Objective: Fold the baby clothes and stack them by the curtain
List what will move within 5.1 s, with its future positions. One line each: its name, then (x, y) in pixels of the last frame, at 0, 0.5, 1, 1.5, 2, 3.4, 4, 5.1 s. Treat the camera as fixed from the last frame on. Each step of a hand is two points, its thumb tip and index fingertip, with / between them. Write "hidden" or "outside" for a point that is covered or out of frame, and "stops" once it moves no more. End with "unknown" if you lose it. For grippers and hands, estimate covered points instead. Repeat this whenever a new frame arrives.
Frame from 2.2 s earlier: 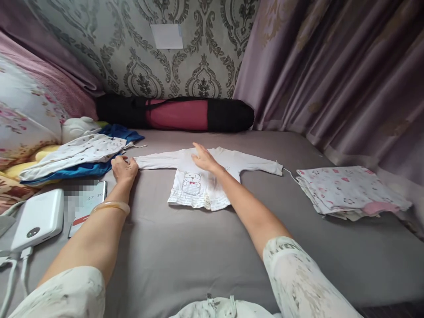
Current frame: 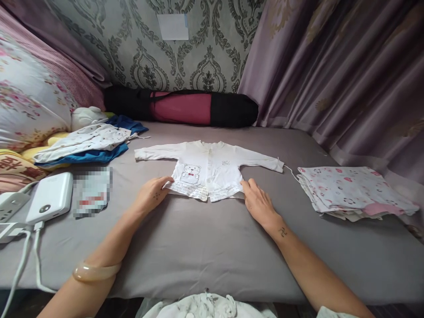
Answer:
left hand: (167, 188)/(173, 182) (167, 189)/(172, 184) (205, 203)/(204, 194) (203, 194)/(202, 198) (204, 200)/(206, 203) (193, 177)/(188, 165) (205, 170)/(199, 166) (220, 173)/(212, 161)
right hand: (250, 192)/(243, 192) (251, 198)/(245, 198) (217, 200)/(214, 197) (216, 188)/(217, 196) (209, 191)/(206, 195) (211, 200)/(209, 183) (219, 191)/(208, 188) (215, 148)/(220, 143)

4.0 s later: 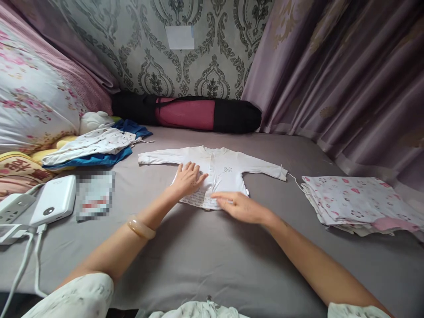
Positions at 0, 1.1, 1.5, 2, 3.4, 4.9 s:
left hand: (207, 176)/(201, 171) (221, 180)/(214, 167) (219, 179)/(206, 165) (219, 179)/(204, 166) (220, 179)/(206, 166) (246, 171)/(242, 154)
right hand: (220, 199)/(209, 195) (218, 154)/(223, 148) (196, 155)/(197, 151) (197, 150)/(198, 146) (280, 167)/(277, 165) (261, 143)/(265, 140)

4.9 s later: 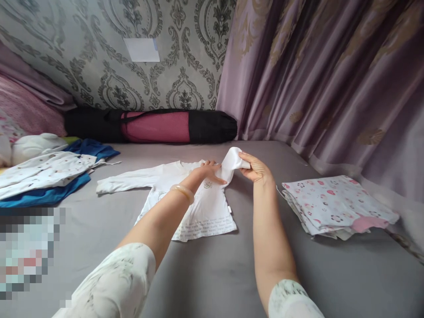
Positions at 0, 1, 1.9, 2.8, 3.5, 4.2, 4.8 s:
left hand: (227, 184)/(222, 166) (187, 162)/(190, 167) (185, 172)/(187, 166) (178, 175)/(183, 168) (188, 177)/(189, 173) (193, 177)/(194, 167) (192, 175)/(186, 168)
right hand: (236, 154)/(240, 151) (206, 159)/(200, 159) (212, 171)/(210, 164) (210, 175)/(217, 166) (204, 174)/(212, 165) (195, 178)/(194, 169) (207, 174)/(213, 165)

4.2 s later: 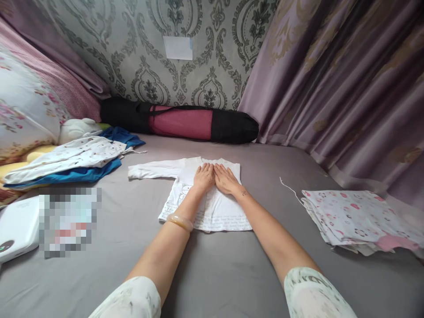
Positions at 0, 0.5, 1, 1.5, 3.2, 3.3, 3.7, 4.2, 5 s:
left hand: (213, 174)/(213, 165) (212, 172)/(206, 165) (182, 163)/(182, 160) (140, 167)/(136, 166) unknown
right hand: (215, 176)/(213, 166) (226, 173)/(232, 165) (226, 173)/(231, 165) unknown

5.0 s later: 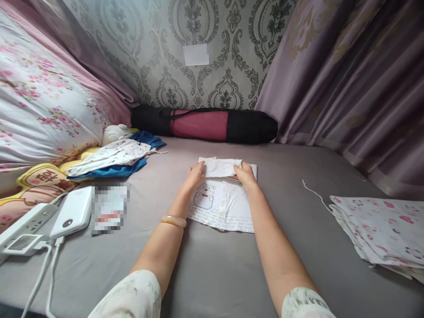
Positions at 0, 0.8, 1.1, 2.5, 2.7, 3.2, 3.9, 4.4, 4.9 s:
left hand: (201, 172)/(205, 162) (214, 169)/(217, 161) (216, 170)/(214, 164) (223, 172)/(223, 165) (222, 171)/(221, 163) (219, 169)/(215, 162) (212, 168)/(208, 162) (197, 182)/(191, 174) (193, 204)/(188, 187)
right hand: (233, 166)/(231, 163) (228, 169)/(225, 161) (218, 173)/(218, 165) (225, 173)/(225, 165) (228, 172)/(228, 163) (234, 171)/(236, 164) (242, 169)/(243, 163) (258, 189)/(260, 183) (264, 218)/(261, 203)

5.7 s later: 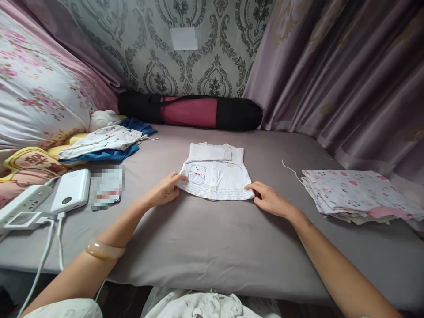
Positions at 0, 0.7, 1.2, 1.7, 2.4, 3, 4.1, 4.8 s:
white long-sleeved baby shirt: (216, 171) (216, 162) (218, 156) stops
left hand: (177, 191)/(188, 181) (191, 164)/(194, 163) (199, 143)/(201, 144) (195, 145)/(194, 147) (191, 145)/(190, 146) (214, 152)/(213, 151) (217, 152)/(217, 148) (206, 151)/(201, 145)
right hand: (256, 197)/(243, 191) (241, 169)/(234, 166) (238, 150)/(233, 145) (241, 150)/(243, 146) (247, 150)/(247, 149) (228, 148)/(226, 148) (219, 153)/(217, 147) (226, 152)/(228, 147)

